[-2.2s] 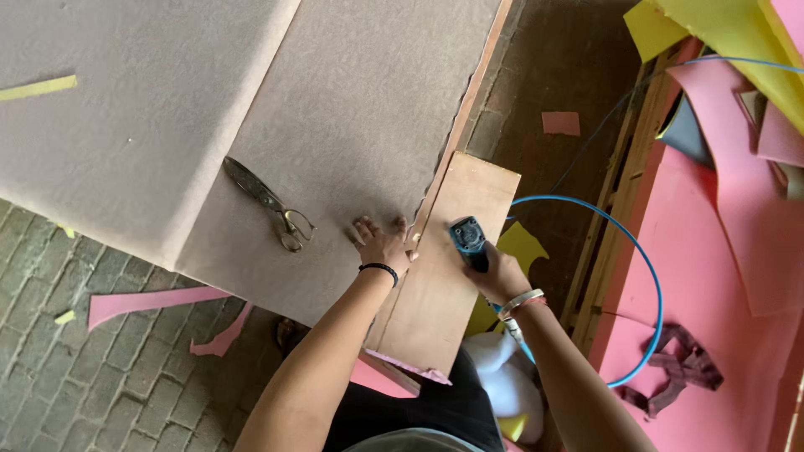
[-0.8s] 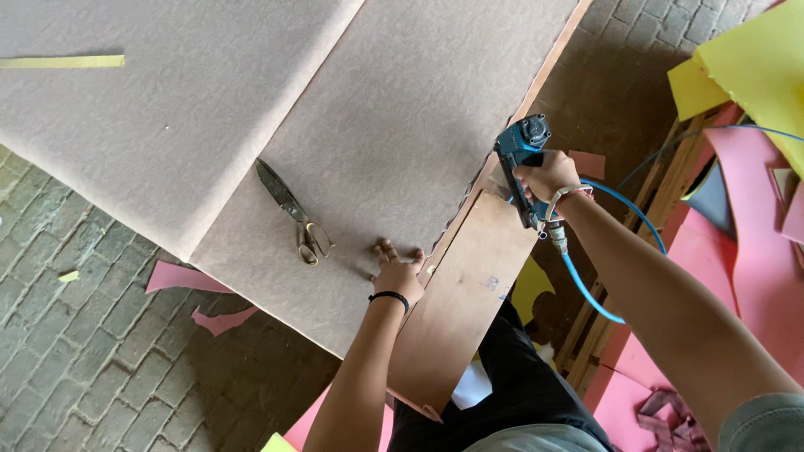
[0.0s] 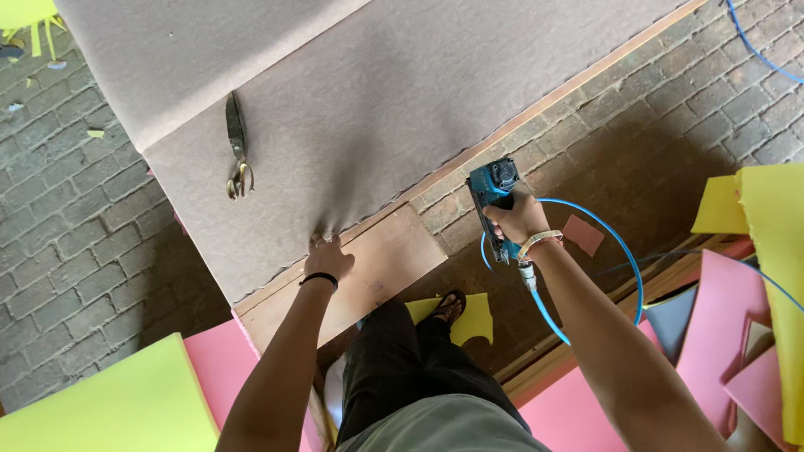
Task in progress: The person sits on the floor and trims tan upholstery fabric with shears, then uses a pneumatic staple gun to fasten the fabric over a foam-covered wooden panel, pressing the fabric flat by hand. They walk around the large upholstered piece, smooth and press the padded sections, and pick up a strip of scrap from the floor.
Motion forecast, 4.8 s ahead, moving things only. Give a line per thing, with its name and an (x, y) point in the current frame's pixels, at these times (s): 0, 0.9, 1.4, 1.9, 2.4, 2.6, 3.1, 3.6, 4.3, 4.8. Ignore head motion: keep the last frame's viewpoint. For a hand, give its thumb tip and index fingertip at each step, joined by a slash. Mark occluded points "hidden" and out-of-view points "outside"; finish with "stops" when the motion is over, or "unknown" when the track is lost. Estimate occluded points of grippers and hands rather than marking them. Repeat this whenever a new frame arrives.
blue pneumatic staple gun: (496, 203) (539, 176) (582, 167) (654, 136) outside outside outside outside outside outside
left hand: (346, 258)/(332, 231) (436, 194)/(427, 166) (464, 164)/(470, 145) (488, 166)/(487, 146) (558, 104)/(539, 82) (589, 68)/(571, 44) outside outside outside outside
right hand: (488, 210)/(494, 218) (527, 178)/(530, 184) (568, 170)/(576, 179) (638, 141)/(646, 151) outside outside outside outside outside outside

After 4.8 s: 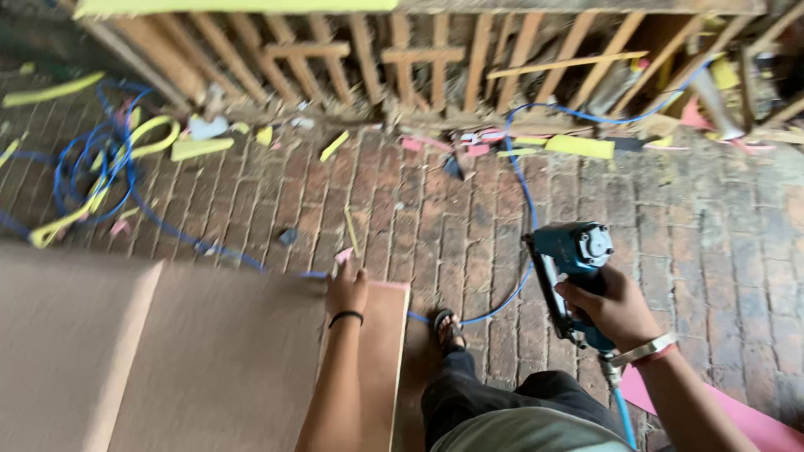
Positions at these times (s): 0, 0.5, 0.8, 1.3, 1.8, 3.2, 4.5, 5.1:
blue pneumatic staple gun: (573, 276) (717, 147) (737, 105) (732, 15) outside hidden hidden hidden
left hand: (362, 273)/(346, 259) (527, 168)/(518, 155) (575, 129)/(567, 117) (568, 56)/(564, 59) (593, 16)/(584, 21) (640, 278)/(621, 275) outside outside
right hand: (560, 286)/(574, 293) (707, 174)/(709, 165) (731, 134)/(731, 129) (735, 34)/(735, 27) outside (673, 194)/(651, 197) (424, 359)/(413, 364) outside

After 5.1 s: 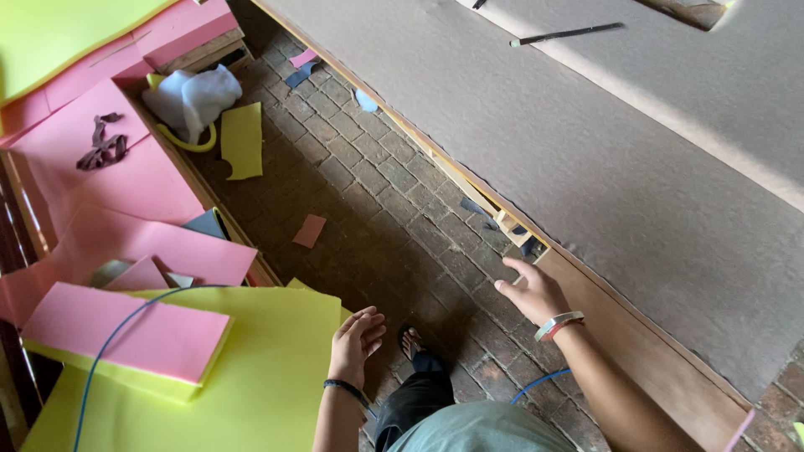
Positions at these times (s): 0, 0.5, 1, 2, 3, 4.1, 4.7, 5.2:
left hand: (365, 315)/(374, 307) (342, 221)/(351, 222) (337, 142)/(341, 148) (379, 45)/(380, 23) stops
right hand: (496, 284)/(504, 261) (482, 186)/(512, 170) (420, 81)/(437, 60) (416, 32)/(450, 20) (393, 62)/(428, 56) (399, 66)/(428, 58) (422, 41)/(457, 34) (406, 60)/(438, 56)

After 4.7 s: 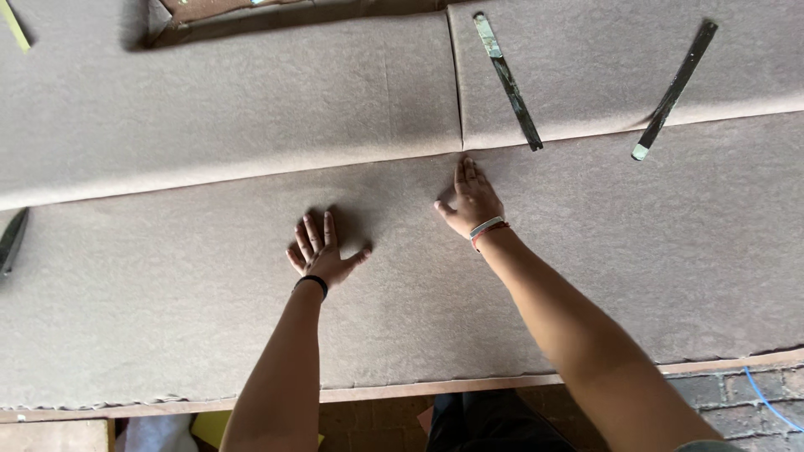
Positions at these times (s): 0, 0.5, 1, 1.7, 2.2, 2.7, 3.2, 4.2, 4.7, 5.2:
left hand: (372, 254)/(326, 214) (373, 254)/(327, 215) (372, 255)/(327, 216) (373, 255)/(328, 216) (373, 254)/(327, 215) (375, 273)/(329, 246) (379, 287)/(335, 260) (388, 313)/(339, 284) (389, 312)/(339, 283) (387, 304)/(340, 277)
right hand: (432, 202)/(460, 157) (448, 245)/(467, 201) (440, 197)/(461, 165) (452, 253)/(467, 218) (449, 251)/(462, 208) (437, 207)/(454, 166) (437, 230)/(454, 183) (459, 283)/(458, 239) (456, 289)/(459, 239) (449, 275)/(452, 228)

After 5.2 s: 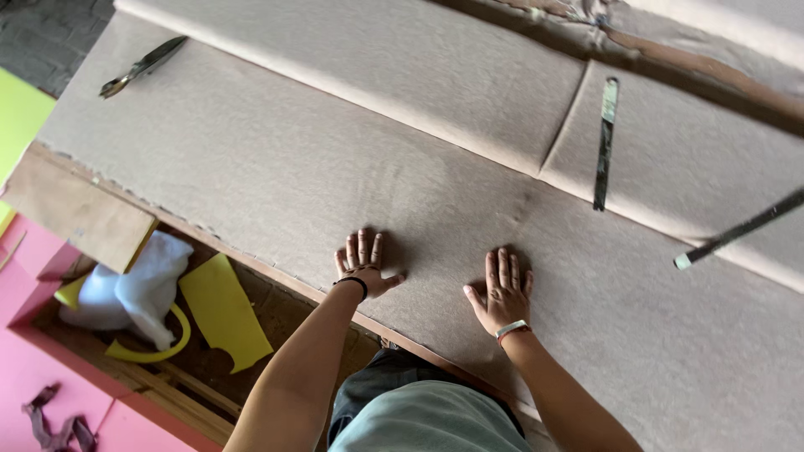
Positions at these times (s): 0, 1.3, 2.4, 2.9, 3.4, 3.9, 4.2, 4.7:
large metal shears: (142, 67) (142, 67) (142, 67) (142, 67) (149, 77) (215, 144) (210, 201) (294, 279)
left hand: (405, 279)/(380, 236) (249, 189)/(234, 157) (229, 139)/(204, 96) (263, 98)/(269, 79) (196, 83)/(178, 60) (226, 165)/(221, 155) (254, 180)/(245, 187) (348, 238)/(331, 244)
right hand: (467, 287)/(492, 253) (294, 197)/(317, 149) (240, 146)/(268, 86) (243, 151)/(272, 92) (230, 147)/(260, 86) (233, 153)/(259, 104) (262, 253)/(279, 215) (324, 307)/(329, 296)

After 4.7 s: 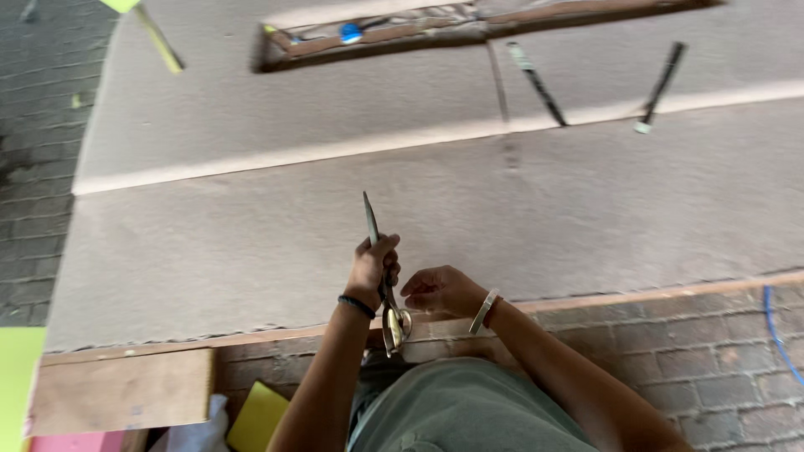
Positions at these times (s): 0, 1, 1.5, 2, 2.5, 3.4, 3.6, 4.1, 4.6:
large metal shears: (383, 279) outside outside outside outside outside outside hidden hidden
left hand: (397, 236)/(387, 250) outside outside outside outside outside outside outside outside
right hand: (411, 302)/(407, 295) (796, 389)/(781, 370) outside outside outside outside outside outside outside

